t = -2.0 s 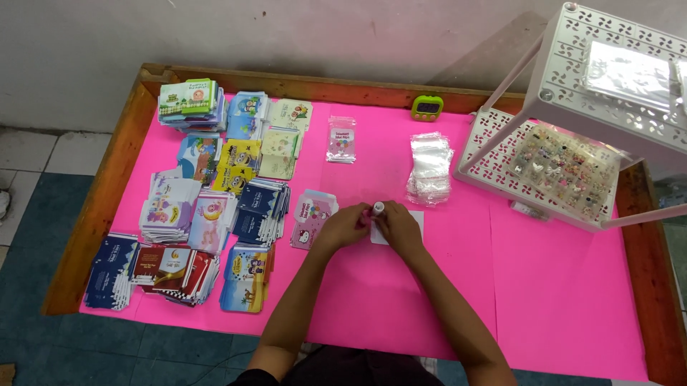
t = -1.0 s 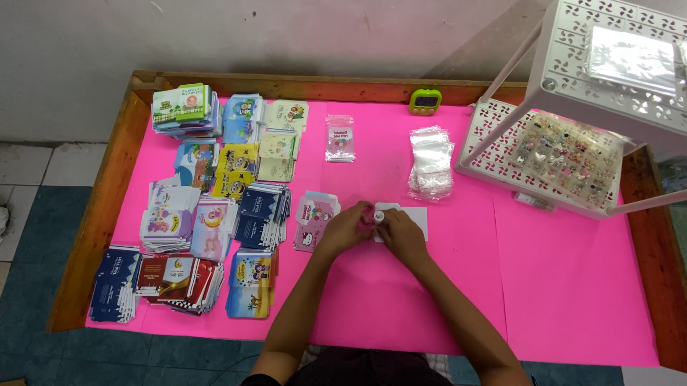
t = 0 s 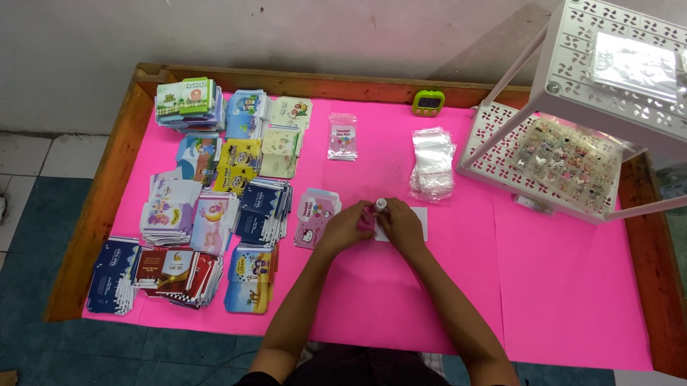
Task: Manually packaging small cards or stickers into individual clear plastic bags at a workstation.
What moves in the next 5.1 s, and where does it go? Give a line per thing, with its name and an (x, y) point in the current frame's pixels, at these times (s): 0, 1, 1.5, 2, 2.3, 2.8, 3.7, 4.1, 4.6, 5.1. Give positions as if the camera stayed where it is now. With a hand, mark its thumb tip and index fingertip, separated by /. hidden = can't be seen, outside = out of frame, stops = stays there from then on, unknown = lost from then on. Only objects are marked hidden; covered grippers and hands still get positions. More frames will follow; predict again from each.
white glue stick: (380, 206) (381, 225) (378, 225) (380, 219) (381, 228) (381, 207) (382, 220) (378, 201) (380, 214) (380, 224)
right hand: (378, 215)/(381, 206) (378, 233)/(379, 226) (376, 232)/(377, 227) (377, 227)/(380, 222) (380, 236)/(381, 229) (379, 217)/(381, 208) (378, 229)/(383, 220) (376, 214)/(380, 203) (378, 225)/(382, 214) (377, 233)/(379, 226)

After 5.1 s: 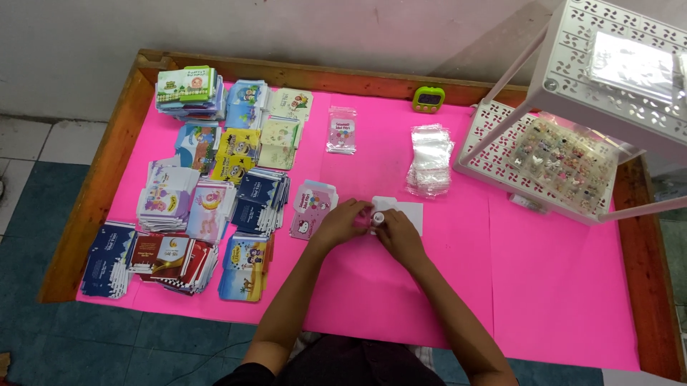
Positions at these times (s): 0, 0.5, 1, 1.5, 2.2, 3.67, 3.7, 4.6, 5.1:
white glue stick: (378, 219) (410, 210) (416, 205) (414, 209) (396, 216) (383, 214) (385, 213) (394, 212) (388, 214)
pink Hello Kitty paper envelope with white inside: (397, 216) (393, 217) (391, 215) (387, 203) (383, 199) stops
left hand: (365, 230)/(371, 206) (375, 237)/(376, 217) (377, 233)/(373, 228) (374, 224)/(372, 222) stops
right hand: (375, 228)/(376, 220) (396, 218)/(395, 210) (404, 213)/(401, 206) (402, 214)/(400, 210) (384, 226)/(393, 224) (380, 220)/(387, 214) stops

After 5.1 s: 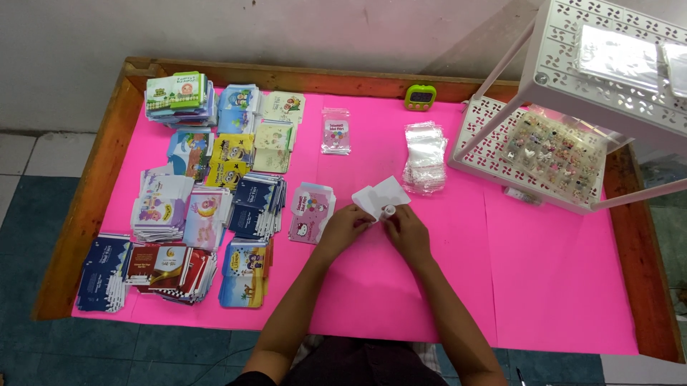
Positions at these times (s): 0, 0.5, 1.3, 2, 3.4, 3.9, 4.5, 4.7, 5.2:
white glue stick: (388, 212) (391, 206) (387, 211) (382, 213) (380, 213) (387, 209) (362, 199) (357, 191) (386, 206)
right hand: (384, 221)/(388, 212) (388, 216)/(393, 207) (386, 218)/(387, 210) (381, 223)/(384, 213) (378, 223)/(381, 216) (384, 218)/(388, 213) (362, 207)/(363, 200) (355, 200)/(355, 193) (375, 213)/(381, 207)

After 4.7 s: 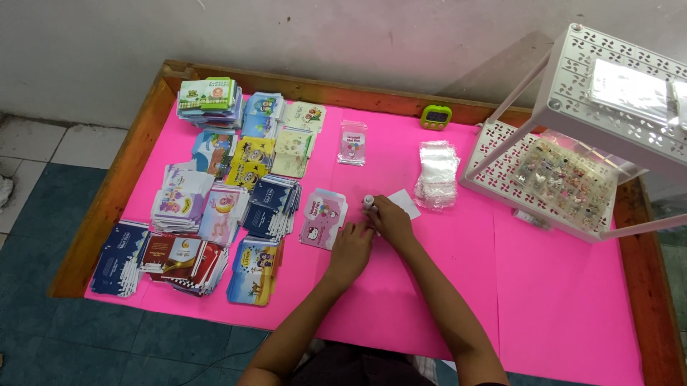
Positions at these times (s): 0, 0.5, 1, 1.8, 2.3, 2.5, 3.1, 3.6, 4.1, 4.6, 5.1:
white glue stick: (369, 203) (396, 219) (404, 219) (379, 223) (371, 203) (386, 207) (401, 223) (385, 227) (368, 203) (393, 227) (417, 218)
right hand: (367, 211)/(367, 204) (385, 225)/(392, 220) (398, 228)/(405, 223) (376, 230)/(379, 224) (367, 211)/(370, 206) (374, 215)/(382, 211) (397, 231)/(402, 225) (380, 233)/(380, 226) (367, 211)/(368, 205) (383, 233)/(388, 228) (407, 221)/(412, 217)

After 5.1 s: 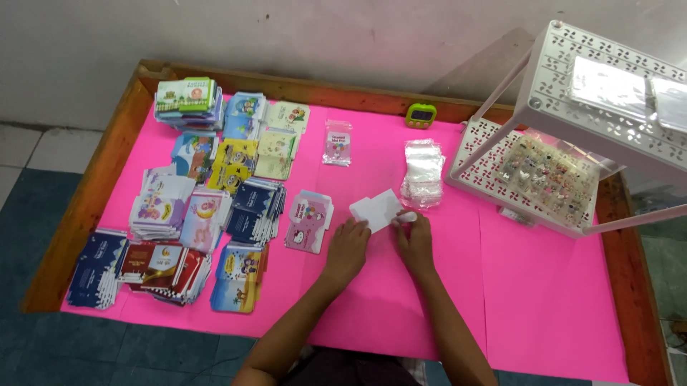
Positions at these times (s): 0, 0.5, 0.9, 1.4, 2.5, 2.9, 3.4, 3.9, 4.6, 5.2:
white glue stick: (405, 218) (407, 216) (393, 224) (391, 222) (401, 226) (387, 205) (390, 209) (400, 226) (387, 200) (402, 216)
left hand: (362, 238)/(368, 235) (367, 234)/(384, 225) (357, 232)/(364, 230) (362, 232)/(359, 222) (365, 231)/(358, 222) (364, 231)/(364, 220) stops
right hand: (394, 221)/(399, 217) (395, 220)/(396, 218) (381, 231)/(382, 227) (378, 229)/(379, 224) (388, 232)/(393, 228) (375, 215)/(378, 207) (376, 217)/(381, 212) (387, 232)/(396, 228) (375, 205)/(379, 204) (389, 222)/(394, 224)

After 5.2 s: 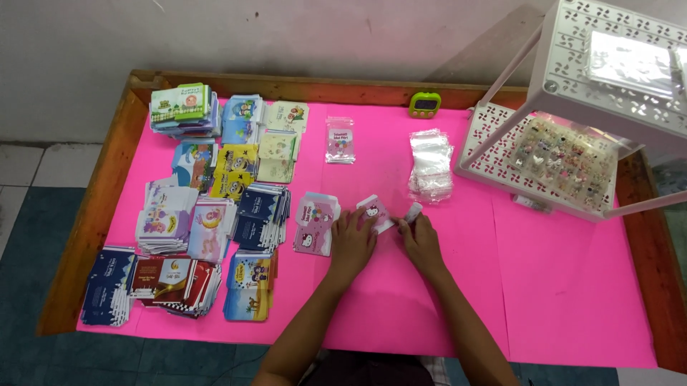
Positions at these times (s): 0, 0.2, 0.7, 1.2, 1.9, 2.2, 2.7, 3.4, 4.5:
white glue stick: (412, 213) (419, 221) (412, 216) (405, 208) (403, 214) (405, 211) (449, 203) (488, 203) (496, 192)
right hand: (399, 220)/(404, 221) (407, 228)/(411, 230) (401, 223)/(401, 224) (396, 215)/(395, 209) (396, 218)/(388, 218) (398, 219)/(390, 215) (447, 205)/(450, 195) (482, 201)/(489, 193) (387, 223)/(386, 225)

